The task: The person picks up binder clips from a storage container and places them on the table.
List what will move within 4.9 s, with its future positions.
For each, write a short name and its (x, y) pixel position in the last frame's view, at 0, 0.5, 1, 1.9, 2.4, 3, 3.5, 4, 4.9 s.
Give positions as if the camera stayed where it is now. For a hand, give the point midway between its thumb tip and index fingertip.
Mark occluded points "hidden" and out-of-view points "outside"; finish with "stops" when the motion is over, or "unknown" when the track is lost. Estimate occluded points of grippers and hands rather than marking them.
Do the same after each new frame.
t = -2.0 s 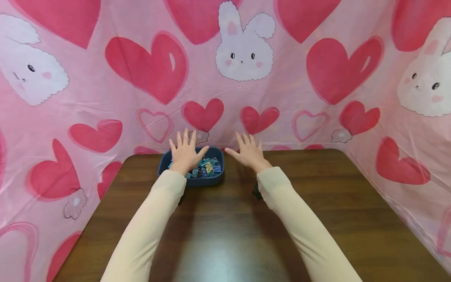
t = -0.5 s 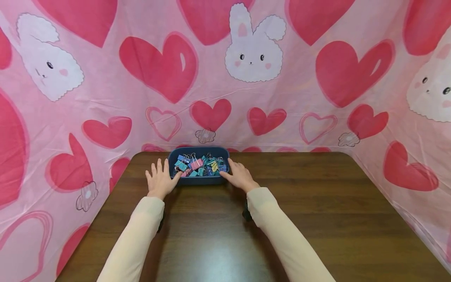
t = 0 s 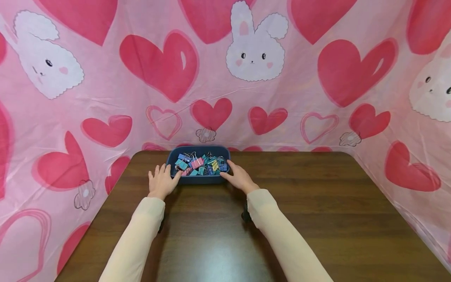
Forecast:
dark blue storage container: (199, 165) (199, 166) (200, 168) (201, 179) (202, 187) (203, 195) stops
yellow binder clip: (215, 165) (215, 165) (215, 165) (215, 165) (215, 165) (215, 165) (215, 165) (215, 165) (222, 200)
left hand: (173, 170) (173, 171) (173, 174) (174, 187) (172, 196) (171, 205) (171, 206) (172, 204) (175, 198)
right hand: (223, 167) (224, 168) (225, 172) (229, 187) (233, 197) (235, 206) (237, 197) (232, 186) (224, 192)

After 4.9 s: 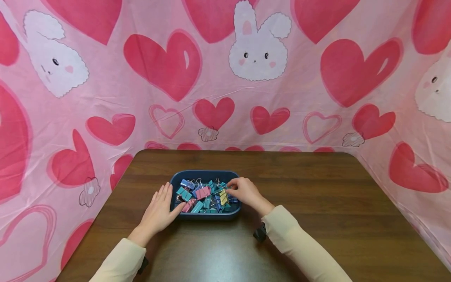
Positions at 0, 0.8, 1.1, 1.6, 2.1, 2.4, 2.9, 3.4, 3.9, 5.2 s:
yellow binder clip: (223, 197) (223, 193) (228, 181) (245, 170) (251, 178) stops
right hand: (226, 191) (227, 183) (235, 171) (254, 163) (259, 172) (260, 174) (261, 174) (260, 166) (238, 169) (201, 177)

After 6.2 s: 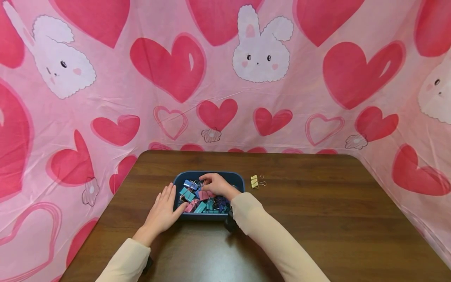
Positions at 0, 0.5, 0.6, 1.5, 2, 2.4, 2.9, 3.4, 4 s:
pink binder clip: (206, 194) (206, 193) (207, 192) (221, 178) (240, 170) (256, 168) (270, 173) (272, 180) (272, 181)
right hand: (199, 186) (205, 185) (207, 184) (226, 167) (247, 161) (265, 161) (279, 167) (281, 174) (282, 176)

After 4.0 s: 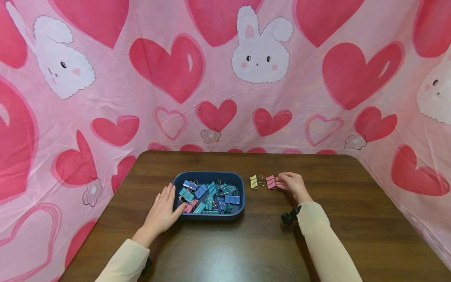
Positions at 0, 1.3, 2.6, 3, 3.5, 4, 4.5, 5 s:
teal binder clip: (209, 204) (209, 204) (209, 204) (209, 204) (208, 206) (206, 200) (208, 185) (221, 173)
right hand: (281, 176) (257, 155) (208, 193) (205, 199) (204, 202) (207, 197) (212, 187) (229, 174)

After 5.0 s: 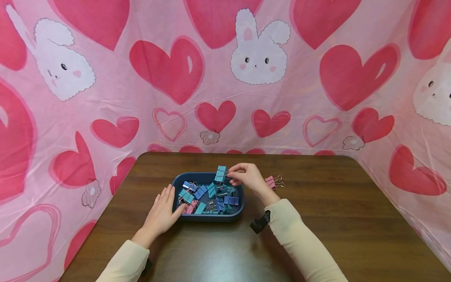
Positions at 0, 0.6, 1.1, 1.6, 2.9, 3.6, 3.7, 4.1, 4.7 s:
teal binder clip: (221, 174) (243, 166) (261, 162) (278, 162) (289, 182) stops
right hand: (228, 174) (253, 161) (272, 157) (290, 158) (300, 175) (299, 177) (300, 175) (305, 165) (285, 149)

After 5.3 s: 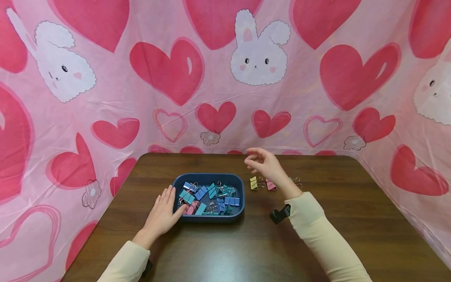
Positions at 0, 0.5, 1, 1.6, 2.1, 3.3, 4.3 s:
pink binder clip: (195, 205) (195, 205) (195, 205) (195, 205) (195, 207) (207, 192) (236, 173)
right hand: (246, 158) (216, 177) (197, 194) (189, 204) (191, 208) (209, 185) (244, 163)

